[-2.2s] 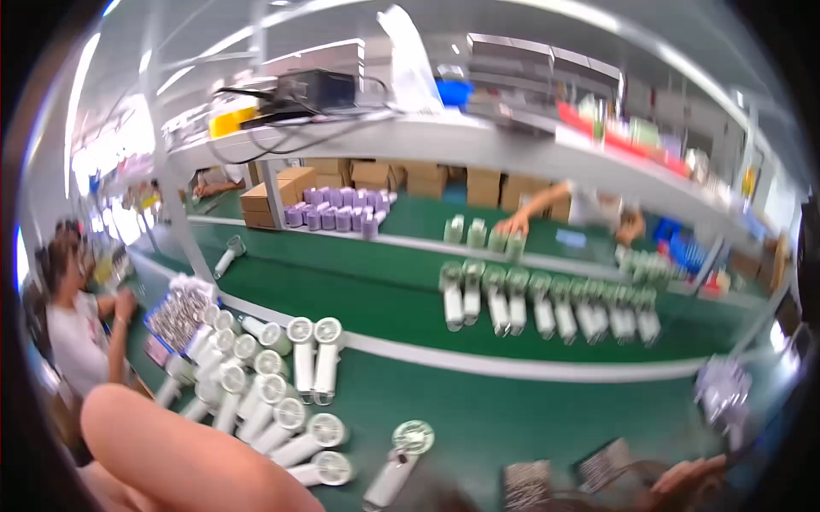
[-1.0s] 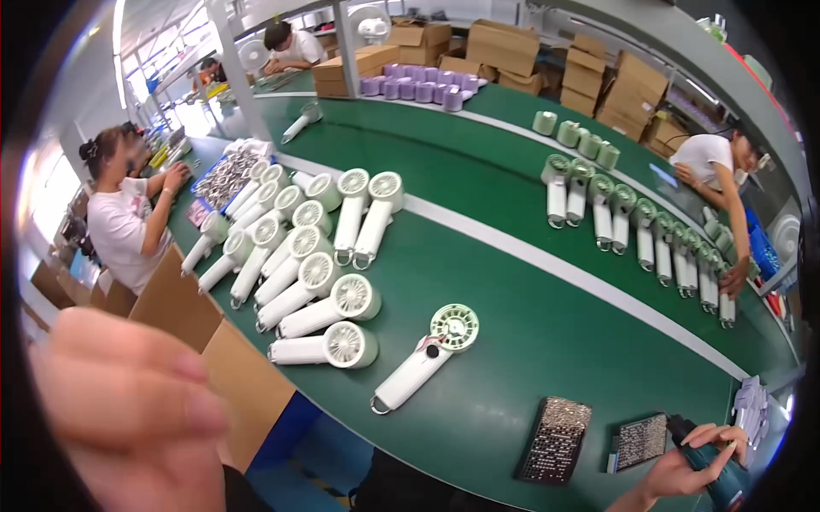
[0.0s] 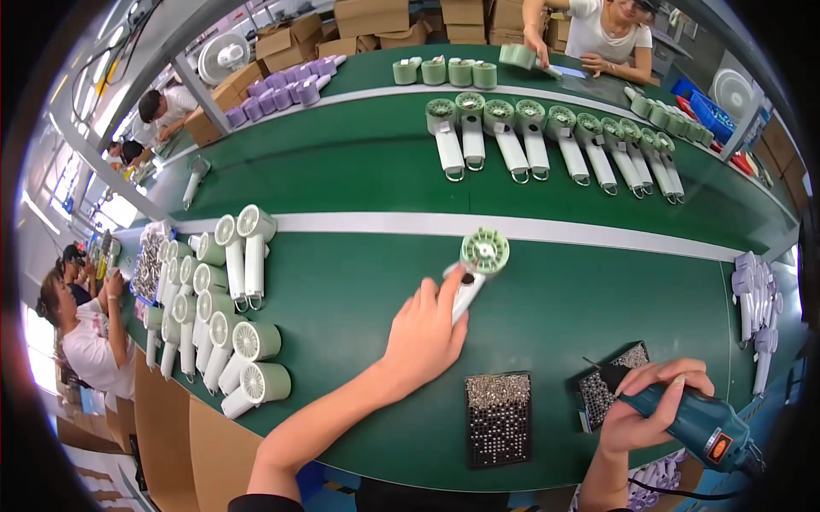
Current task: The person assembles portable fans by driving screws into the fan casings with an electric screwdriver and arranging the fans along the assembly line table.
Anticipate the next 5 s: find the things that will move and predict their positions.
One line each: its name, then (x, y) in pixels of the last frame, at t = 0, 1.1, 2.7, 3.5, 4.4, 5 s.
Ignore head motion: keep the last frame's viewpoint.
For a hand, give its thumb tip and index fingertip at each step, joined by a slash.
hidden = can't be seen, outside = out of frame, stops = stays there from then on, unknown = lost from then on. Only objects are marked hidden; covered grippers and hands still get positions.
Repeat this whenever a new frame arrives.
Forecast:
teal electric screwdriver: (679, 416) (650, 417) (629, 398) (603, 386) (636, 381) (624, 384)
white and green handheld fan: (473, 275) (379, 152) (430, 138) (434, 145) stops
bunch of three white handheld fans: (243, 356) (243, 356) (243, 356) (246, 347) (308, 289) (294, 244)
left hand: (461, 316)/(456, 268) (400, 196)/(363, 165) (440, 154)/(426, 131) (250, 403)/(223, 357) (326, 345)/(284, 303) (320, 284)/(276, 255)
right hand: (676, 377)/(685, 371) (631, 371)/(638, 370) (610, 358)/(616, 355) (622, 356)/(600, 358) (620, 349)/(624, 342) (611, 344)/(595, 351)

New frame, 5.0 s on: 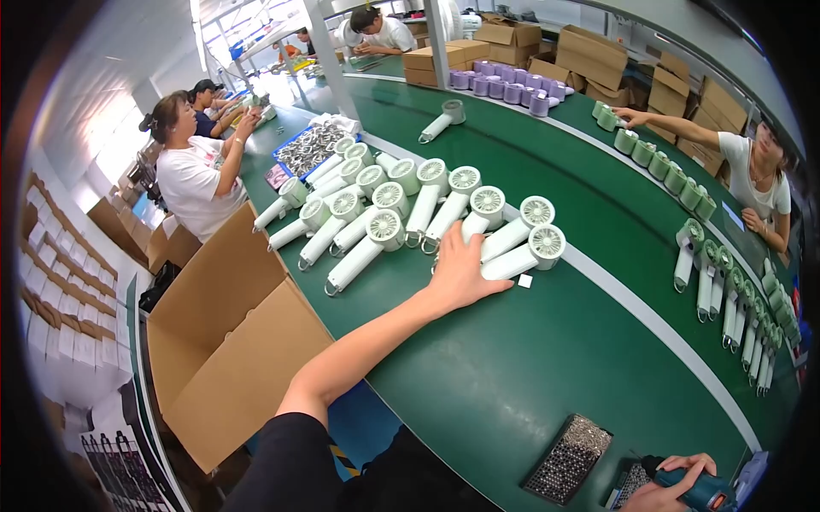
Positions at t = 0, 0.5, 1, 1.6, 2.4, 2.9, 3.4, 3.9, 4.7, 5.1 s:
teal electric screwdriver: (696, 489) (682, 478) (680, 472) (683, 481) (690, 485) (687, 484) (686, 485) (682, 488) stops
pair of white handheld fans: (368, 234) (369, 231) (366, 236) (377, 292) (560, 286) (553, 298) (553, 298) (553, 298) (553, 298) (571, 288)
pair of white handheld fans: (316, 227) (316, 227) (316, 227) (316, 227) (316, 227) (316, 227) (332, 218) (375, 270) (437, 313) (437, 313)
left hand: (507, 285)/(483, 231) (371, 258)/(348, 224) (391, 260)/(374, 219) (385, 335)/(381, 298) (562, 325)/(551, 287) (325, 225)/(305, 220) (340, 245)/(319, 233) (384, 308)/(364, 292) (494, 343)/(501, 312) (563, 325)/(584, 295)
right hand: (707, 458)/(693, 460) (691, 457)/(712, 451) (698, 457)/(697, 452) (697, 459)/(695, 459) (699, 462)/(692, 460) (697, 456)/(692, 455) (693, 457)/(695, 452) (692, 464)/(690, 465) (686, 469)/(691, 464) (673, 461)/(679, 460)

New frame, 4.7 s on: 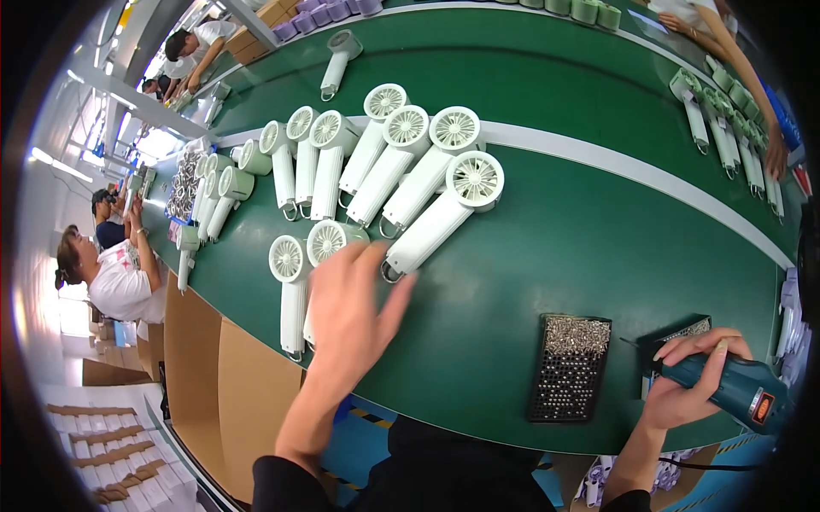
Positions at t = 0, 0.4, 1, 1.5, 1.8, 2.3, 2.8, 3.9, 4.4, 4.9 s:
teal electric screwdriver: (724, 383) (716, 376) (720, 366) (734, 368) (717, 370) (706, 430) (685, 425) (681, 405) (656, 445) (613, 438)
pair of white handheld fans: (433, 198) (457, 170) (422, 185) stops
white and green handheld fan: (338, 63) (338, 63) (338, 63) (316, 70) (331, 22) (511, 247) (529, 264) (536, 274) (552, 277) (562, 275)
left hand: (396, 282)/(376, 248) (474, 215)/(477, 169) (420, 184)/(413, 138) (347, 70)/(326, 79) (374, 28)/(366, 36) (504, 315)/(502, 286) (532, 318)/(522, 305) (538, 332)/(533, 290) stops
right hand: (719, 345)/(723, 334) (697, 339)/(705, 331) (721, 341)/(718, 333) (718, 339)/(711, 341) (696, 351)/(705, 332) (732, 403)/(735, 371) (687, 394)/(701, 367) (672, 376)/(686, 358) (687, 460)/(697, 410) (641, 474)/(654, 413)

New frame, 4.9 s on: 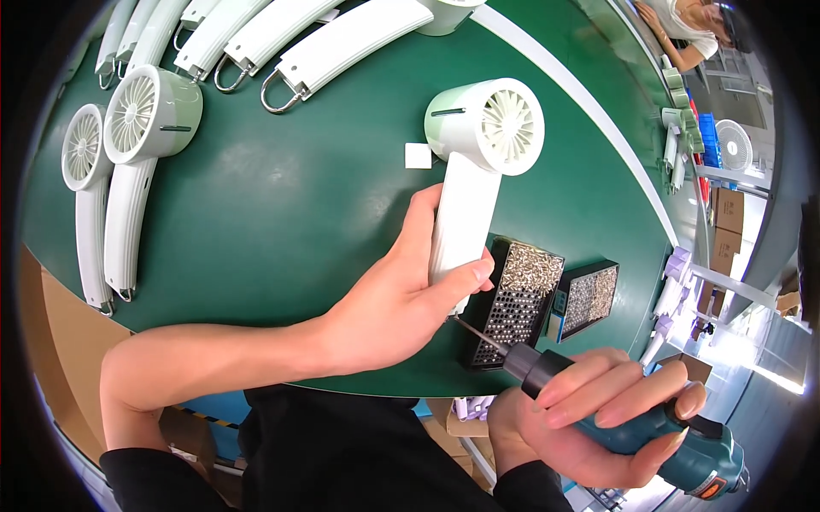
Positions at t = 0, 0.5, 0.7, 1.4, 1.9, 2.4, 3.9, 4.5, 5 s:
teal electric screwdriver: (634, 422) (625, 424) (599, 447) (642, 449) (655, 402) (646, 438) (651, 419) (646, 423) (614, 489)
white and green handheld fan: (471, 183) (473, 183) (471, 181) (463, 214) (381, 304) (403, 336) (407, 342) (414, 349) (413, 349)
left hand: (487, 262)/(468, 201) (487, 263)/(468, 201) (486, 260)/(466, 198) (427, 301)/(421, 239) (309, 337)/(366, 310) (347, 369)/(409, 349) (340, 372)/(412, 349) (354, 381)/(419, 358) (361, 384)/(432, 363)
right hand: (677, 457)/(689, 399) (660, 453)/(675, 393) (627, 484)/(644, 430) (672, 480)/(696, 435) (661, 380)/(664, 351) (678, 451)/(692, 411) (670, 398)/(674, 373) (672, 416)/(676, 387) outside/(684, 472)

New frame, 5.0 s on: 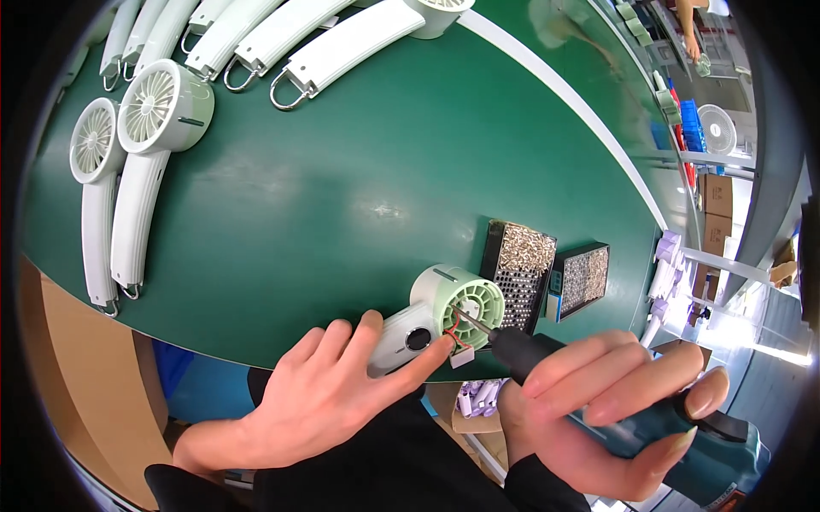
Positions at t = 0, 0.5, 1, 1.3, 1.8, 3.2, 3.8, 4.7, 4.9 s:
teal electric screwdriver: (641, 422) (657, 390) (653, 354) (653, 364) (652, 360) (655, 451) (636, 438) (651, 438) (655, 390)
left hand: (373, 369)/(443, 340) (369, 364)/(436, 339) (369, 366)/(435, 341) (369, 364)/(435, 339) (386, 380)/(431, 349) (365, 366)/(433, 334) (360, 367)/(430, 334) (357, 369)/(427, 336) (352, 363)/(426, 324)
right hand: (680, 468)/(704, 394) (715, 410)/(717, 350) (715, 355)/(711, 295) (711, 368)/(713, 307) (723, 367)/(721, 315) (693, 483)/(723, 416) (676, 448)/(691, 376) (685, 466)/(705, 415) (666, 369)/(667, 345)

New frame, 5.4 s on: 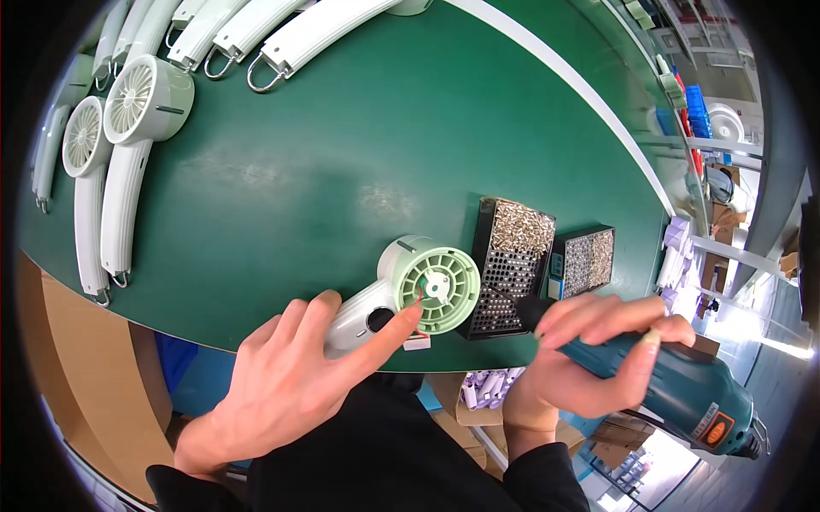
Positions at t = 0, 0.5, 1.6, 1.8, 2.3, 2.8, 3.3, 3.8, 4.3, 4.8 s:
teal electric screwdriver: (653, 374) (641, 444) (684, 421) (680, 352) (664, 342) (675, 345) (673, 343) (661, 345) (658, 351) (609, 416)
white and green handheld fan: (397, 301) (398, 300) (407, 192) (480, 73) (480, 15) (468, 42) stops
white and green handheld fan: hidden hidden outside outside outside outside hidden (326, 183) (389, 189) (401, 187)
left hand: (337, 352)/(407, 309) (336, 353)/(411, 311) (376, 274)/(430, 200) (454, 134)/(489, 63) (490, 62)/outside outside unknown
right hand: (658, 349)/(661, 323) (679, 467)/(697, 405) (710, 434)/(717, 400) (700, 331)/(697, 312) (679, 331)/(677, 315) (673, 321)/(665, 306) (691, 333)/(694, 305) (673, 323)/(670, 299) (673, 332)/(674, 306) (659, 480)/(702, 393)

